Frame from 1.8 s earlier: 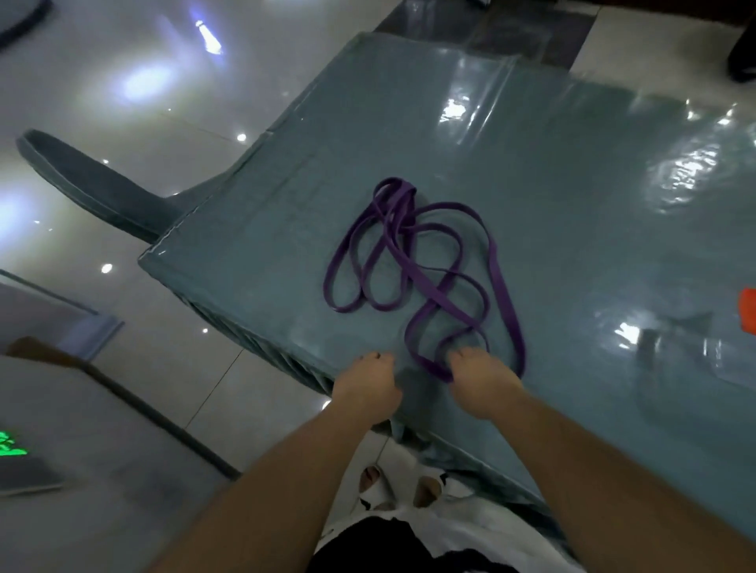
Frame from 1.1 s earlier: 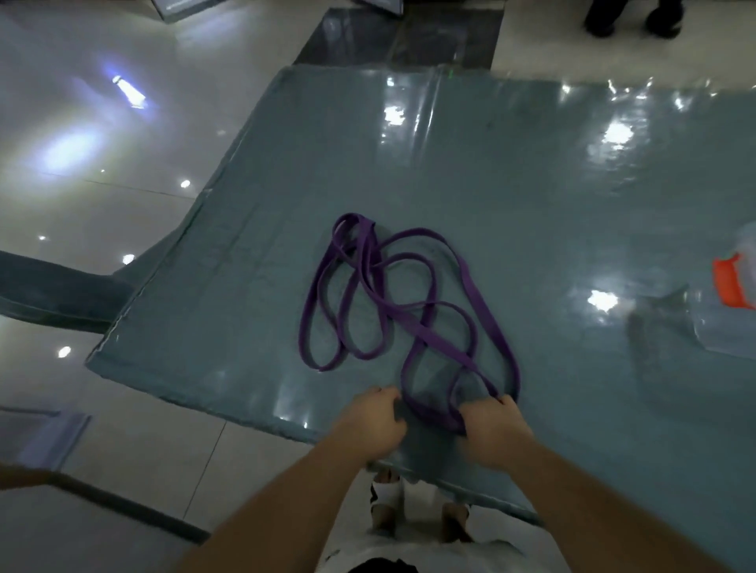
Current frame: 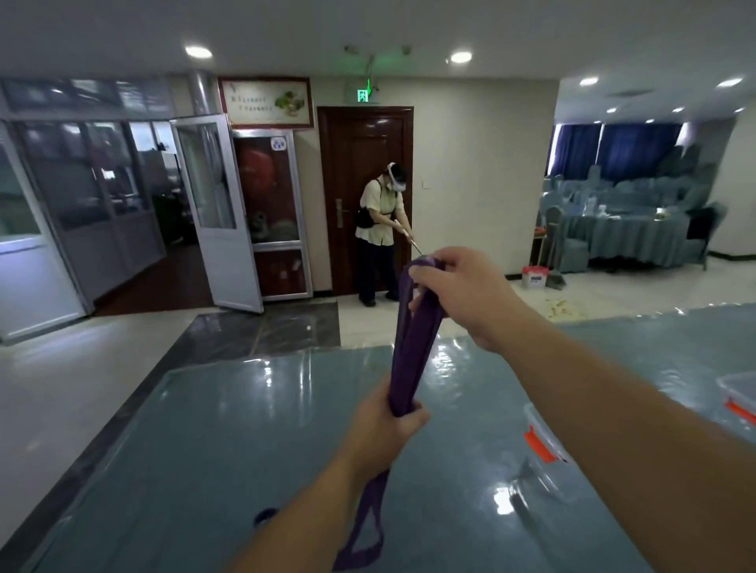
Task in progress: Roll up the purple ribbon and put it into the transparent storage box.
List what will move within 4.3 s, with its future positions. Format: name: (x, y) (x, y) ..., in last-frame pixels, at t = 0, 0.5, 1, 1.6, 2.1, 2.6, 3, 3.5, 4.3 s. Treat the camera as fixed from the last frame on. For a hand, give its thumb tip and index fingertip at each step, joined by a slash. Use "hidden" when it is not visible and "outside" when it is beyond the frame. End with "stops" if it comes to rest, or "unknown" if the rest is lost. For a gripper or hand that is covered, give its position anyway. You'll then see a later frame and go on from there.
purple ribbon: (402, 390) (377, 431) (341, 506) (384, 370) (401, 345) (424, 421) (447, 415) (475, 446) outside
left hand: (427, 411)/(417, 394) (383, 443)/(382, 457) (398, 408)/(407, 387) (384, 428)/(387, 418) (362, 342)/(369, 341) (436, 317)/(447, 304) (456, 300)/(471, 281) (430, 340)/(441, 324) (690, 565)/(640, 514)
right hand: (413, 272)/(412, 280) (525, 269)/(522, 270) (396, 442)/(388, 369) (400, 355)/(379, 333) (450, 391)/(453, 389) (399, 430)/(424, 388) (414, 458)/(422, 442) (472, 513)/(479, 495) outside

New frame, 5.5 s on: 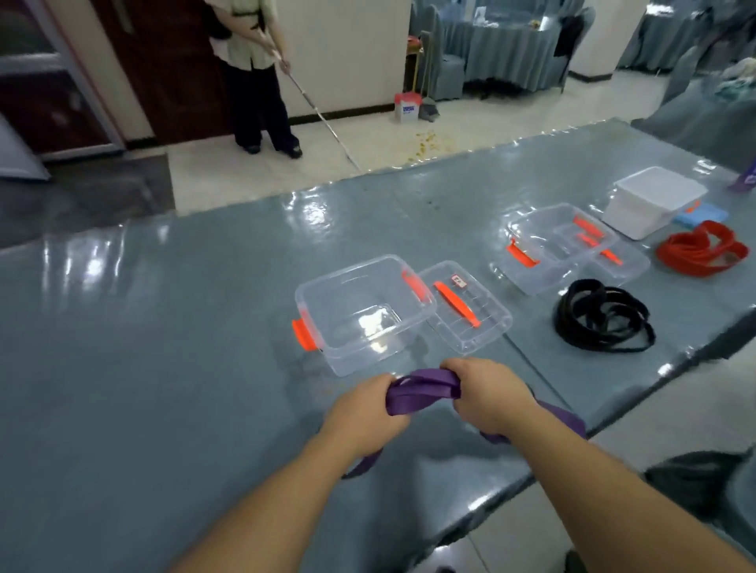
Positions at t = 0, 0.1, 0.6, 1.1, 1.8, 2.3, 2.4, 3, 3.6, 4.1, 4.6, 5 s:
purple ribbon: (425, 390) (409, 388) (397, 413) (397, 425) (395, 400) (293, 260) (278, 232) (316, 122) (469, 22) outside outside outside
left hand: (404, 411)/(405, 395) (388, 410)/(388, 393) (347, 441)/(342, 422) (345, 491)/(328, 453) (368, 423)/(335, 399) (302, 241)/(315, 240) (291, 214)/(309, 219) (343, 147)/(316, 159) outside outside outside outside
right hand: (465, 394)/(450, 386) (448, 390)/(436, 384) (446, 423)/(425, 375) (490, 394)/(475, 372) (403, 262)/(409, 259) (310, 166)/(305, 148) (299, 139)/(289, 131) (285, 31)/(279, 41) outside outside outside outside

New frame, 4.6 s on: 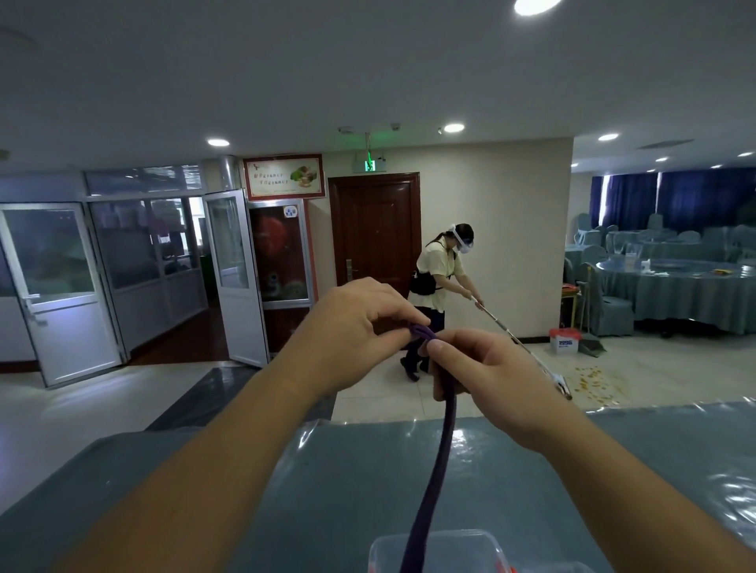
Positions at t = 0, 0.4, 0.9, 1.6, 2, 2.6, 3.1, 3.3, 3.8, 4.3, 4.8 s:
purple ribbon: (444, 378) (450, 366) (446, 348) (440, 337) (437, 330) (442, 350) (443, 345) (439, 321) (447, 331) (456, 331) (452, 339)
left hand: (410, 328)/(430, 316) (413, 327)/(423, 308) (424, 336)/(427, 318) (435, 332)/(422, 320) (424, 330)/(416, 296) (432, 341)/(435, 320) (435, 340)/(441, 323) (427, 317)/(434, 301) (440, 332)/(444, 320) (446, 330)/(449, 317) (445, 339)/(447, 324)
right hand: (432, 343)/(418, 354) (443, 339)/(428, 346) (448, 320)/(428, 320) (446, 323)/(444, 314) (444, 320)/(441, 301) (440, 353)/(447, 336) (446, 344)/(445, 321) (450, 328)/(449, 297) (457, 334)/(456, 309) (469, 335)/(467, 306) (468, 345)/(463, 314)

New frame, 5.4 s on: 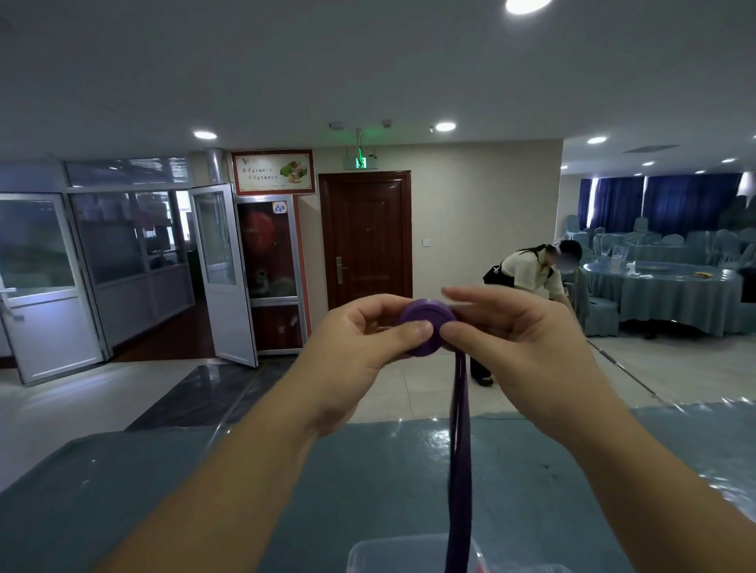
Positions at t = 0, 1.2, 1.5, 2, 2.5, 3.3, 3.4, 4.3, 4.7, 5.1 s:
purple ribbon: (426, 330) (424, 342) (420, 331) (418, 346) (422, 351) (422, 344) (423, 356) (425, 359) (422, 346) (425, 348)
left hand: (427, 330)/(429, 309) (425, 339)/(423, 320) (418, 331)/(418, 315) (423, 346)/(423, 322) (416, 345)/(419, 326) (419, 345)/(421, 321) (423, 358)/(425, 332) (416, 359)/(421, 335) (419, 349)/(419, 319) (422, 351)/(422, 325)
right hand: (446, 329)/(441, 295) (445, 348)/(433, 314) (443, 340)/(436, 304) (438, 349)/(428, 312) (439, 344)/(430, 316) (445, 344)/(441, 318) (444, 353)/(437, 328) (445, 355)/(440, 324) (448, 342)/(441, 311) (450, 345)/(445, 313)

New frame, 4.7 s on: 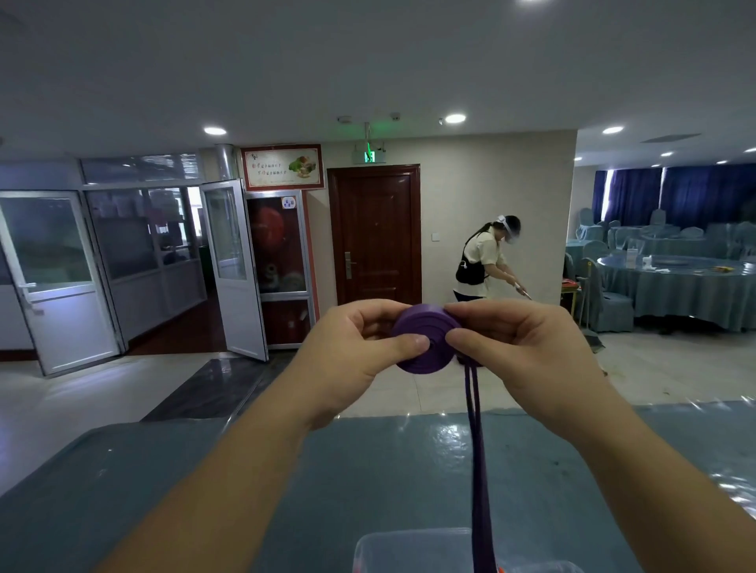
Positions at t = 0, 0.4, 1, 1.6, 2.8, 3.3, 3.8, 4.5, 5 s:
purple ribbon: (426, 340) (430, 343) (427, 344) (423, 331) (420, 344) (417, 331) (420, 339) (417, 342) (424, 358)
left hand: (423, 344)/(424, 313) (426, 345)/(427, 319) (430, 344)/(428, 318) (419, 335)/(418, 308) (427, 350)/(423, 318) (421, 331)/(417, 304) (421, 349)/(415, 320) (417, 348)/(410, 320) (421, 365)/(415, 333)

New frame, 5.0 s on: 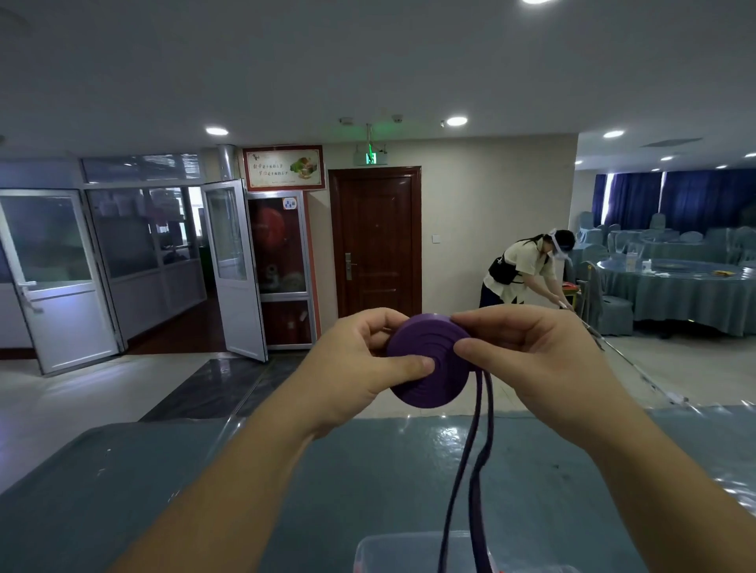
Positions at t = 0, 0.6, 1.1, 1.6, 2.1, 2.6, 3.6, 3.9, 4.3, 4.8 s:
purple ribbon: (430, 360) (428, 352) (430, 368) (426, 346) (434, 365) (431, 366) (433, 371) (436, 375) (438, 367) (434, 368)
left hand: (427, 367)/(421, 335) (425, 359)/(419, 327) (425, 366)/(425, 338) (422, 347)/(418, 321) (428, 364)/(428, 334) (425, 365)/(423, 336) (428, 372)/(428, 340) (424, 366)/(427, 344) (428, 356)/(430, 332) (418, 350)/(424, 335)
right hand: (460, 349)/(455, 317) (459, 340)/(453, 310) (460, 349)/(451, 320) (468, 334)/(460, 302) (465, 342)/(455, 315) (466, 342)/(456, 314) (462, 348)/(451, 318) (469, 348)/(454, 318) (473, 342)/(459, 309) (478, 345)/(461, 312)

